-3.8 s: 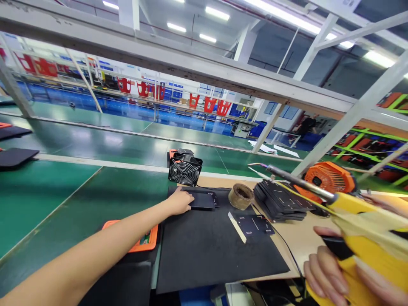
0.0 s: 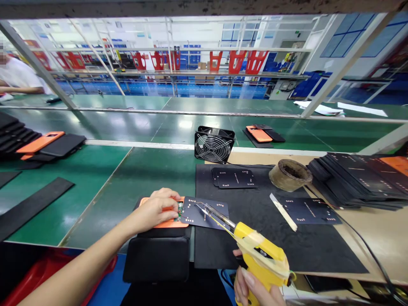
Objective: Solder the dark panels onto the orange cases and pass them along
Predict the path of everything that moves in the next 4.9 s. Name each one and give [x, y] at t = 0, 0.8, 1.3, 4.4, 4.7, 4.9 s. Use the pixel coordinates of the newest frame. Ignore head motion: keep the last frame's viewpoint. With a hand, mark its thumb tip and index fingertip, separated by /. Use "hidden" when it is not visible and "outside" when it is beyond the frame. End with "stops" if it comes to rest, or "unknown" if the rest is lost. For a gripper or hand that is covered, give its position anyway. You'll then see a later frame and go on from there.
yellow soldering gun: [260, 255] hidden hidden hidden hidden [291, 219]
orange case with black flap: [159, 228] [159, 229] [158, 229] [197, 130] stops
orange case with black flap: hidden hidden hidden hidden [155, 213] [163, 218]
left hand: [177, 214]/[175, 217] [182, 205]/[182, 210] [183, 205]/[183, 209] unknown

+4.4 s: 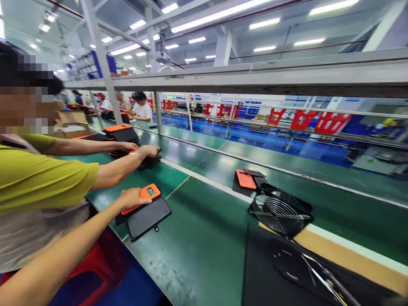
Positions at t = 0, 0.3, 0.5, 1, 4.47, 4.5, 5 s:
orange case with black flap: hidden [195, 253] [206, 266] [213, 266] [202, 275] stops
dark panel with solder pads: [295, 265] [295, 265] [295, 265] [306, 266] [262, 290] stops

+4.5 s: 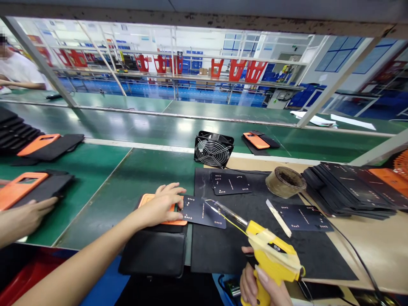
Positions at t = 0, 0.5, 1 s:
yellow soldering gun: [271, 252] [252, 246] hidden
left hand: [180, 215]/[178, 212] [185, 206]/[182, 212] [184, 203]/[184, 208]
right hand: [261, 266]/[251, 246] [239, 259]/[228, 246] unknown

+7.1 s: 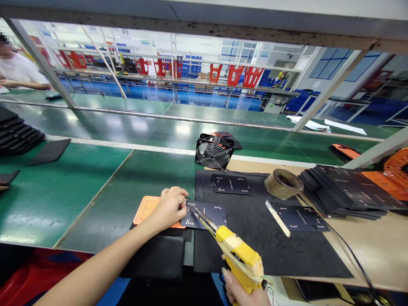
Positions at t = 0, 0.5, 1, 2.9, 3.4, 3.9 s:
yellow soldering gun: hidden [257, 252] [242, 248] hidden hidden [260, 267]
left hand: [182, 207]/[182, 211] [181, 206]/[182, 211] [182, 206]/[182, 212] [181, 213]/[178, 217] [180, 219]/[180, 220] [180, 219]/[181, 220]

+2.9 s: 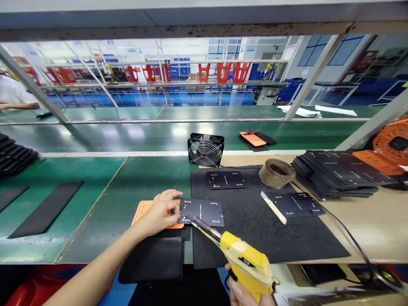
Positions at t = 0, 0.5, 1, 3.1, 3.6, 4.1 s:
yellow soldering gun: hidden hidden [256, 256] [292, 167] stops
orange case with black flap: [155, 233] [154, 233] [155, 233] [181, 140] stops

